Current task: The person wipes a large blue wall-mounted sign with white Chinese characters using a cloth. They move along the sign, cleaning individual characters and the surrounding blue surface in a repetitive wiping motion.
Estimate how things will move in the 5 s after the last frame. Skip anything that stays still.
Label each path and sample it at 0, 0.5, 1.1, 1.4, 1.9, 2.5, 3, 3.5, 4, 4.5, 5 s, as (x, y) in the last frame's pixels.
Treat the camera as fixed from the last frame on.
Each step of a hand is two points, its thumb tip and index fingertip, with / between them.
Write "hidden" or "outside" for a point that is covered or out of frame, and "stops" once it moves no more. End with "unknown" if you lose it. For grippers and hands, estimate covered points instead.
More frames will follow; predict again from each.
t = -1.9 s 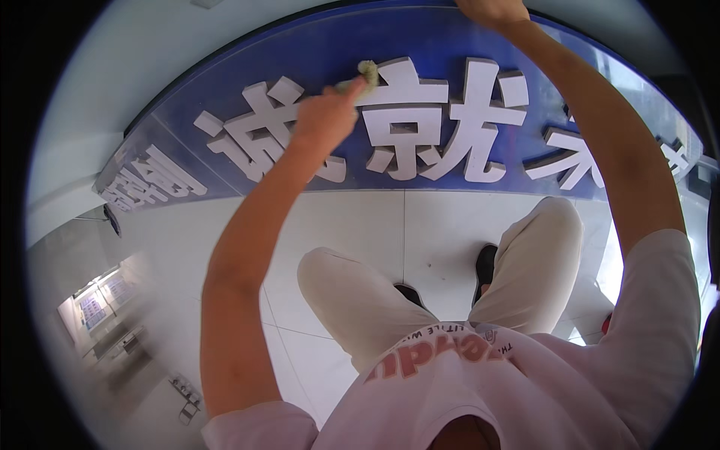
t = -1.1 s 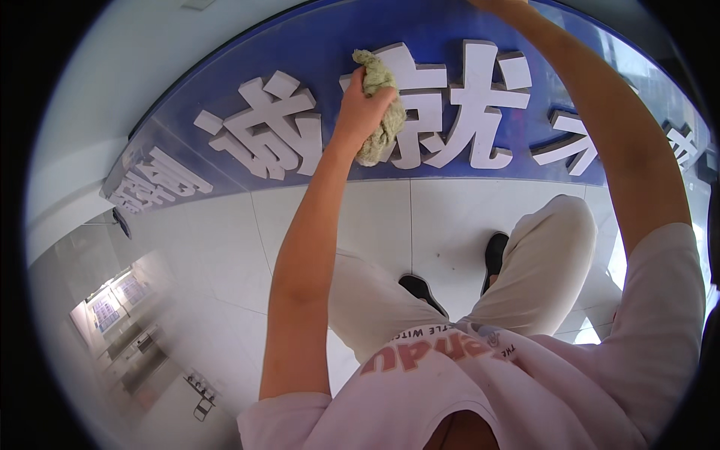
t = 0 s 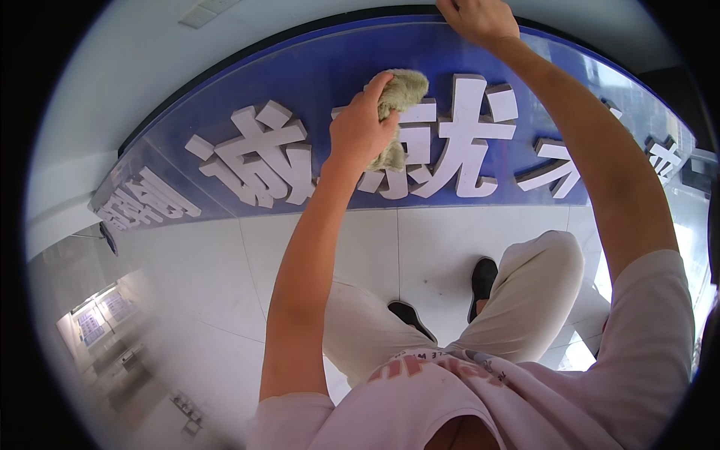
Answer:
pale green cleaning cloth: (397, 107) (388, 71) (376, 113) (455, 141) (481, 165) (477, 143) (500, 177) (474, 164) (466, 135) (465, 141) (459, 155)
left hand: (392, 112)/(385, 80) (390, 95)/(375, 77) (411, 115)/(417, 96) (445, 138)/(451, 124) (466, 174)/(472, 162) (466, 145)/(481, 122) (507, 189)/(506, 161) (451, 133)/(451, 124) outside outside/(356, 9) outside/(352, 14)
right hand: (447, 8)/(451, 4) (442, 1)/(457, 13) outside/(440, 9) outside/(450, 11) outside/(450, 8) outside/(450, 5) (508, 166)/(505, 153) (484, 136)/(484, 120) (468, 143)/(477, 111) (469, 144)/(479, 111) (475, 148)/(478, 114)

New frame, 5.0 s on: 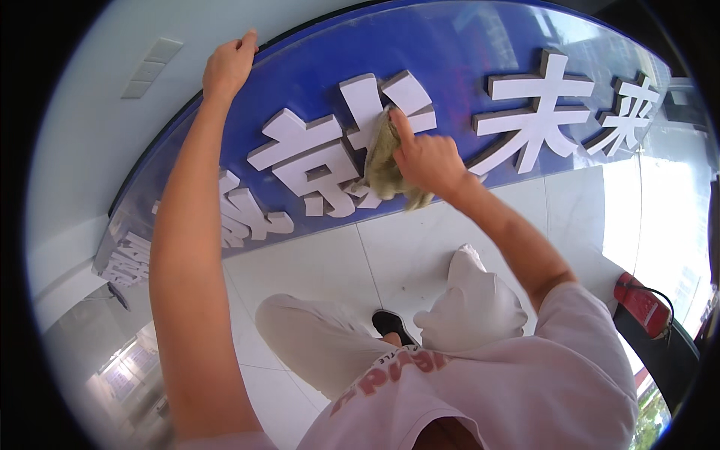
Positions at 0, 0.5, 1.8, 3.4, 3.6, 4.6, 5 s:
pale green cleaning cloth: (386, 160) (423, 147) (443, 157) (382, 153) (378, 154) (310, 221) (327, 154)
left hand: (251, 34)/(251, 51) (252, 34)/(250, 49) (241, 42)/(241, 51) (292, 157)/(290, 145) (361, 215)/(357, 203) (268, 210)/(274, 212) (343, 179)/(339, 152)
right hand: (403, 147)/(396, 110) (444, 146)/(431, 130) (452, 136)/(450, 124) (361, 199)/(355, 156) (368, 185)/(356, 150) outside outside/(373, 7)

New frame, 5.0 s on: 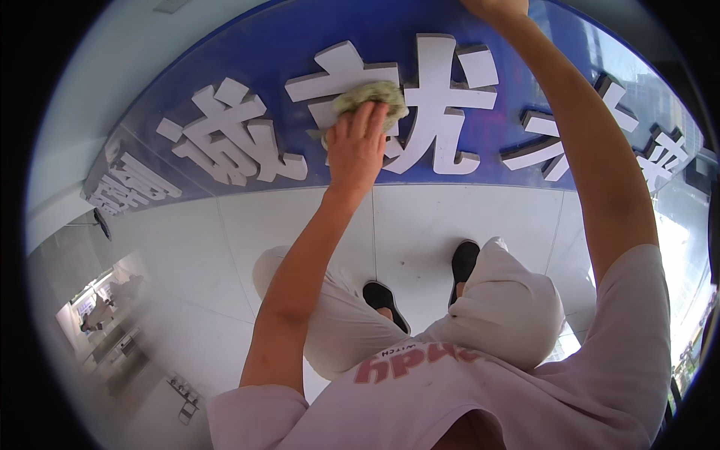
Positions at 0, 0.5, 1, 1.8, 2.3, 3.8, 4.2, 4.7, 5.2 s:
pale green cleaning cloth: (371, 103) (374, 111) (317, 130) (373, 120) (298, 133) (359, 163) (362, 180) (384, 178) (383, 143)
left hand: (380, 134)/(386, 105) (368, 129)/(386, 92) (333, 135)/(310, 103) (405, 131)/(386, 92) (289, 135)/(274, 112) (385, 152)/(354, 141) (360, 178)/(360, 169) (368, 173)/(352, 154) (384, 144)/(368, 118)

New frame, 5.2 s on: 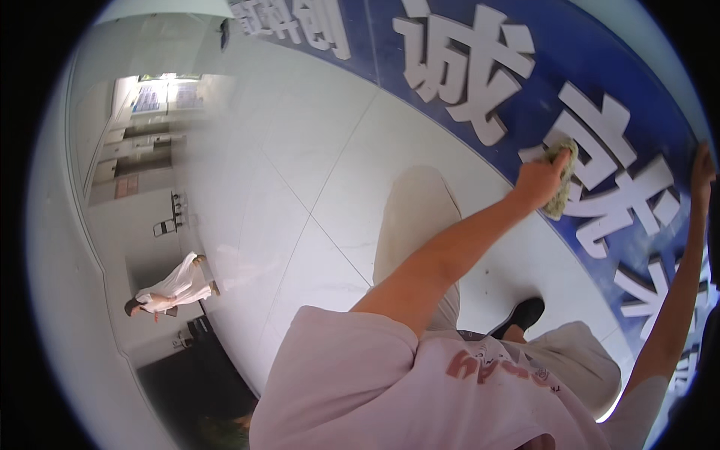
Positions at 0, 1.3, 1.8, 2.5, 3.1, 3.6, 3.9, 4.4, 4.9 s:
pale green cleaning cloth: (560, 177) (573, 178) (552, 159) (575, 207) (545, 213) (528, 182) (529, 182) (521, 178) (530, 93)
left hand: (560, 177)/(566, 150) (590, 183)/(570, 151) (550, 162)/(554, 142) (576, 216)/(578, 195) (535, 212)/(537, 204) (544, 196)/(533, 170) (547, 195)/(544, 169) (513, 185)/(519, 173) (542, 107)/(531, 83)

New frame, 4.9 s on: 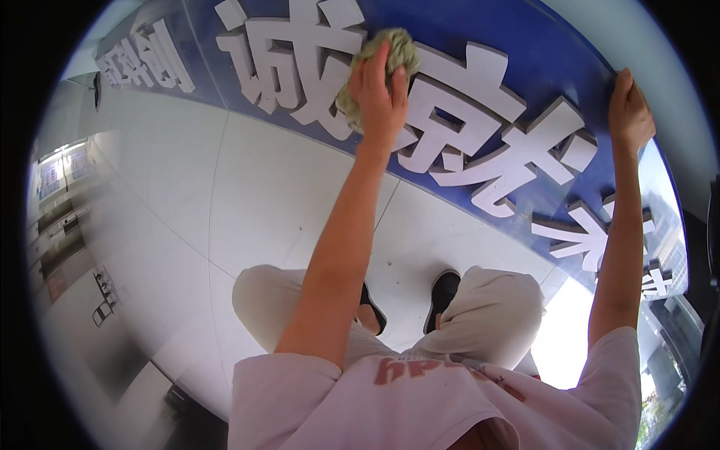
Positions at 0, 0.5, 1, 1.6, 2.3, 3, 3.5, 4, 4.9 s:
pale green cleaning cloth: (382, 70) (406, 11) outside outside (291, 44) (250, 41) (395, 20) (423, 60) (371, 108)
left hand: (399, 81)/(382, 58) (403, 7)/outside (506, 12)/outside outside (289, 30)/(304, 19) (262, 21)/(275, 9) outside outside outside
right hand: (621, 71)/(620, 88) (616, 69)/(612, 86) (619, 78)/(614, 87) (635, 96)/(634, 92) (364, 147)/(366, 146) (256, 74)/(282, 57) (380, 44)/(407, 20) (431, 77)/(446, 49) (343, 113)/(369, 109)

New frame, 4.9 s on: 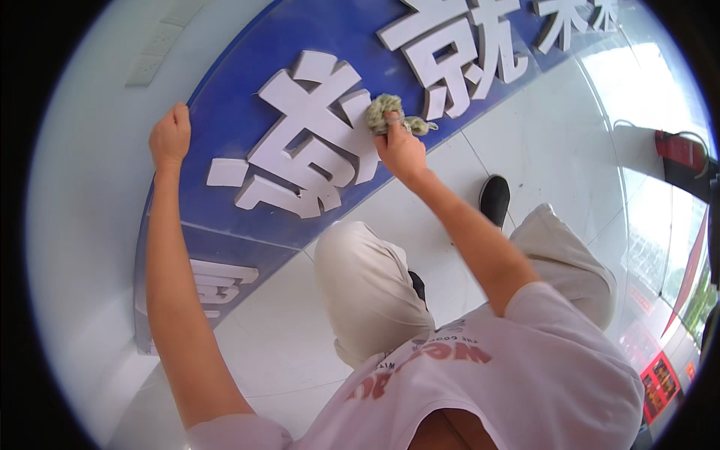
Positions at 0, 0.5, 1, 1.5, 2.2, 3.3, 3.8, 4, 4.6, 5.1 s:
pale green cleaning cloth: (390, 116) (391, 85) (427, 154) (386, 182) (373, 195) (364, 150) (377, 177) (352, 176) (330, 171) (352, 167)
left hand: (181, 104)/(184, 114) (174, 110)/(176, 122) (172, 107)/(173, 118) (167, 111)/(166, 117) (166, 110)/(164, 117) (179, 99)/(181, 117) (186, 97)/(188, 110) (186, 94)/(188, 109) (190, 95)/(193, 112) (186, 102)/(190, 117)
right hand: (381, 140)/(390, 119) (397, 122)/(398, 91) (426, 172)/(428, 155) (393, 183)/(401, 170) (377, 212)/(376, 195) (349, 170)/(351, 154) (367, 171)/(368, 153) (350, 150)/(353, 162) (327, 166)/(334, 152) (347, 190)/(349, 151)

